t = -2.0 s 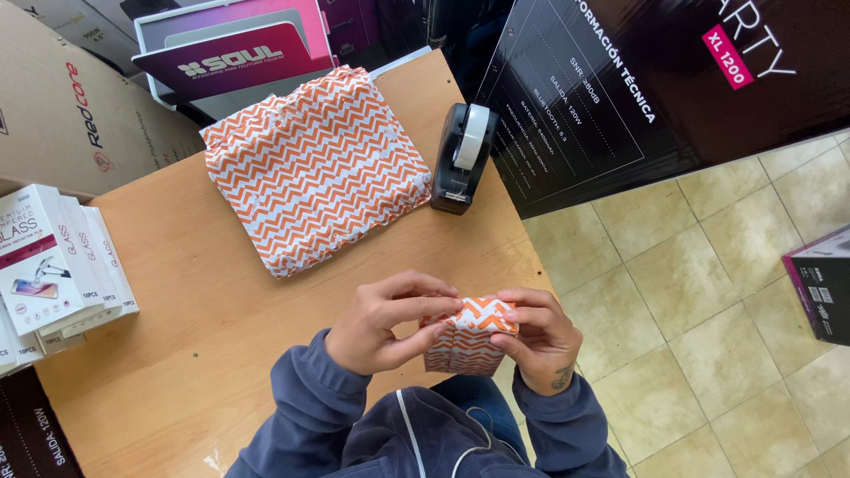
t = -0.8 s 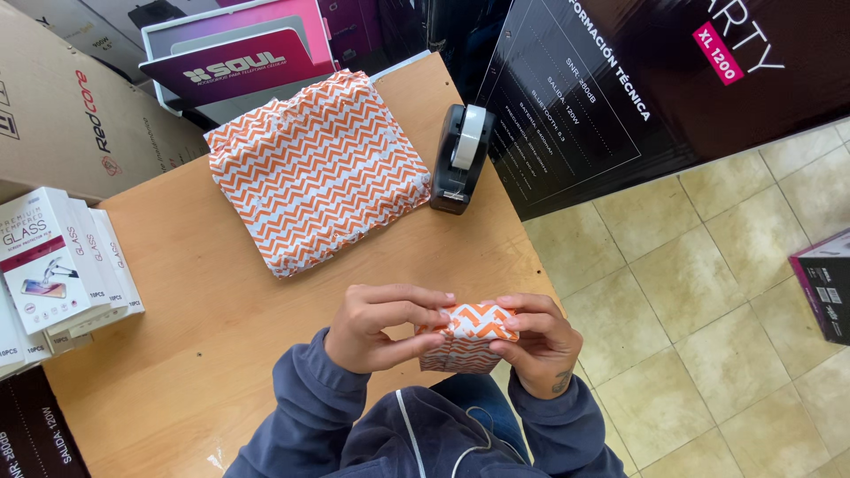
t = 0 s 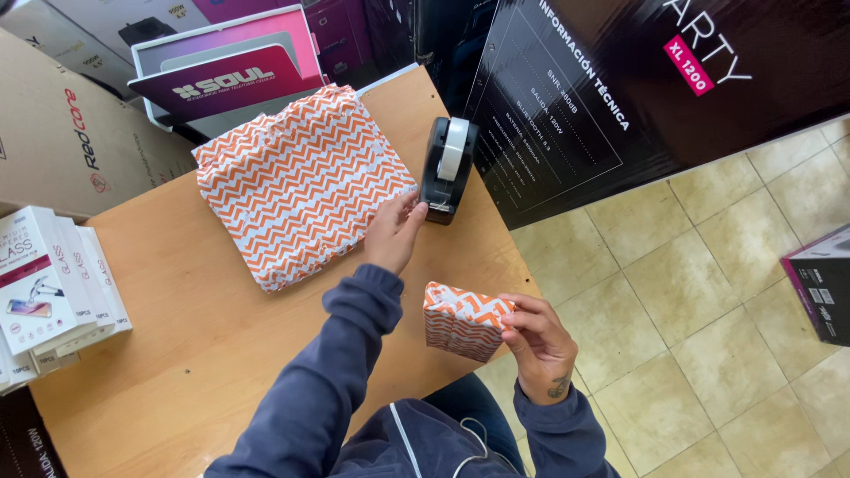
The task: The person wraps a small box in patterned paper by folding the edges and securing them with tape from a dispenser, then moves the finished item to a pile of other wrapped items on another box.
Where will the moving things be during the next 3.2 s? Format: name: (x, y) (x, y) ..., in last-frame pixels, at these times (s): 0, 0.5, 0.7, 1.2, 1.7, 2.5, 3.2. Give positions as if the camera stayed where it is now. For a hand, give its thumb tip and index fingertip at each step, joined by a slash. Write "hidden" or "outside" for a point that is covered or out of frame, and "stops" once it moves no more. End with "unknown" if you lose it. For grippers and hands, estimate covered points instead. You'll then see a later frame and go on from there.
small box wrapped in orange chevron paper: (466, 320) (479, 305) (478, 302) (484, 293) (466, 297) (435, 308) (370, 368)
left hand: (423, 208)/(418, 192) (433, 206)/(432, 219) (437, 217)/(435, 227) (434, 221)/(424, 223) (432, 290)/(392, 269) (433, 338)/(399, 335) (379, 403)/(332, 335)
right hand: (506, 331)/(505, 320) (514, 319)/(513, 311) (513, 316)/(513, 307) (516, 321)/(518, 310) (487, 331)/(492, 321) (441, 362)/(443, 357) (396, 388)/(401, 368)

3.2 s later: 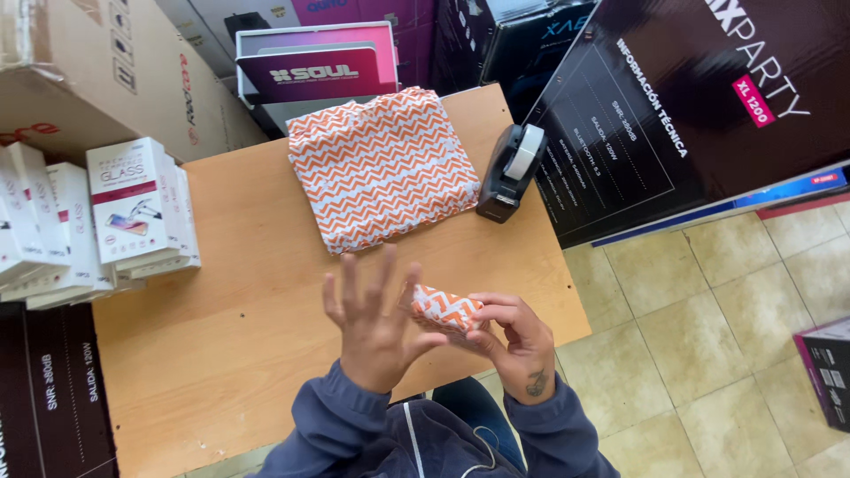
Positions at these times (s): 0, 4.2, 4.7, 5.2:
white tempered glass box: (13, 219) outside (467, 288) (511, 273)
right hand: (467, 334)/(474, 317) (81, 280)/(79, 237) (458, 350)/(484, 328) (512, 335)/(535, 311)

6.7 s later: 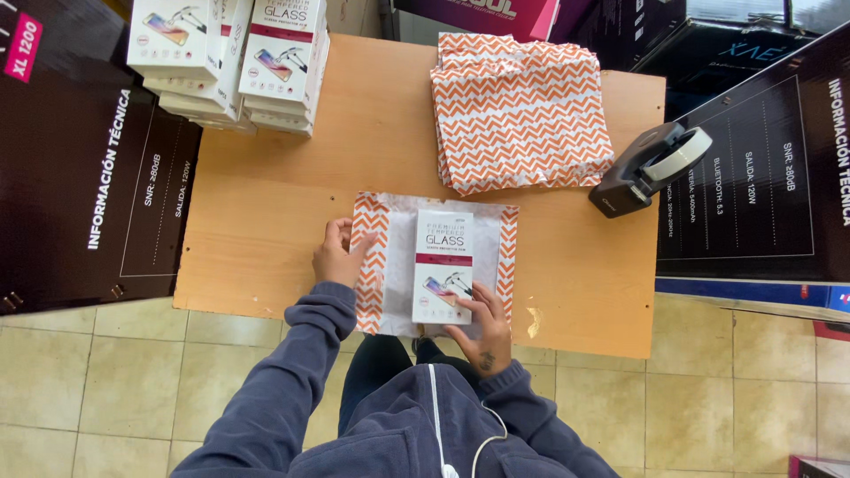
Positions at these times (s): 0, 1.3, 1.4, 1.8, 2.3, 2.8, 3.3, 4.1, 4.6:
white tempered glass box: (444, 267) (456, 279) (463, 278) (480, 272) (504, 278) (538, 293) stops
orange chevron wrapping paper sheet: (433, 268) (451, 281) (460, 280) (476, 276) (504, 284) (542, 293) stops
left hand: (373, 236)/(351, 224) (445, 295)/(459, 287) (456, 290)/(471, 282) (481, 285)/(495, 278) (509, 293)/(520, 290) (587, 271)/(584, 248) (629, 188)/(616, 195) (616, 207)/(607, 207) (592, 231)/(580, 226)
right hand: (445, 324)/(460, 298) (497, 307)/(522, 276) (499, 311)/(535, 269) (511, 302)/(555, 276) (528, 310)/(532, 297) (557, 318)/(552, 302) (561, 327)/(556, 301) (557, 326)/(554, 301) (564, 325)/(558, 300)

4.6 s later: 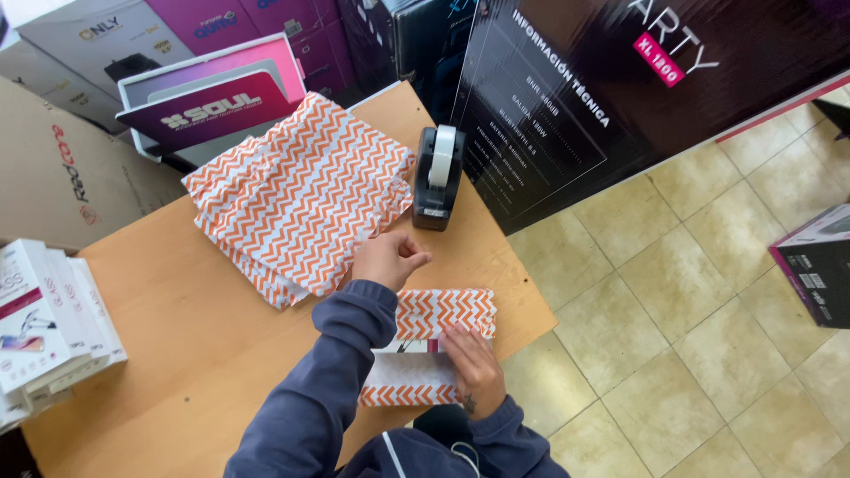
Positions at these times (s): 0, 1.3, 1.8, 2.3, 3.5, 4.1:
orange chevron wrapping paper sheet: (425, 343) (421, 335) (422, 336) (423, 338) (442, 328) (450, 325)
left hand: (428, 255)/(416, 258) (433, 332)/(414, 334) (417, 335)/(408, 341) (423, 331)/(413, 330) (416, 321)/(418, 304) (435, 381)/(425, 333)
right hand: (463, 352)/(441, 335) (448, 343)/(441, 336) (431, 357)/(437, 328) (436, 405)/(446, 375) (460, 338)/(471, 336) (447, 383)/(442, 376)

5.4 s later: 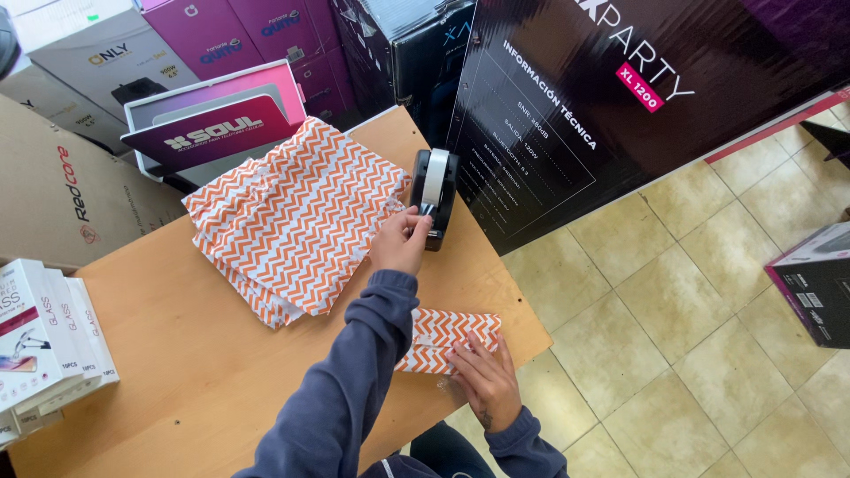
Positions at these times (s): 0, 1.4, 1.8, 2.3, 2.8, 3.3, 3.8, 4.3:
orange chevron wrapping paper sheet: (438, 341) (422, 332) (422, 331) (422, 328) (421, 330) (423, 349) (397, 402) (395, 415)
left hand: (427, 220)/(427, 230) (420, 343)/(406, 313) (421, 331)/(408, 318) (415, 333)/(405, 326) (404, 330)/(410, 325) (424, 401)/(428, 330) (394, 392)/(384, 376) (389, 415)/(379, 412)
right hand: (454, 372)/(448, 353) (446, 367)/(442, 344) (445, 367)/(441, 344) (429, 368)/(424, 332) (442, 375)/(443, 367) (457, 367)/(467, 344) (419, 415)/(408, 371) (425, 403)/(430, 376)

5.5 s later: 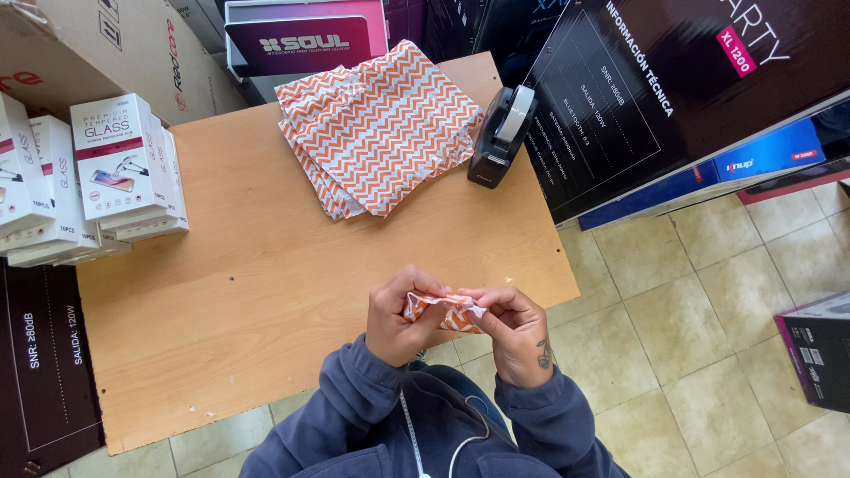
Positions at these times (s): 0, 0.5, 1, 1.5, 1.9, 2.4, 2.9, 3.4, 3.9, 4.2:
orange chevron wrapping paper sheet: (445, 313) (446, 314) (449, 307) (457, 298) (462, 304) (454, 318) (448, 323) (448, 322) (439, 330) (435, 306)
left hand: (448, 301)/(441, 298) (445, 298)/(443, 292) (453, 293)/(441, 270) (429, 288)/(425, 288) (441, 303)/(438, 291) (434, 322)/(433, 318) (434, 337)/(428, 310) (448, 343)/(447, 314) (452, 288)/(451, 281) (437, 235)/(436, 237)
right hand: (466, 310)/(481, 303) (482, 323)/(480, 318) (452, 328)/(453, 307) (458, 318)/(456, 303) (467, 318)/(469, 301) (464, 328)/(465, 312) (457, 335)/(463, 322) (458, 333)/(464, 325) (454, 311)/(459, 293) (443, 261)/(442, 243)

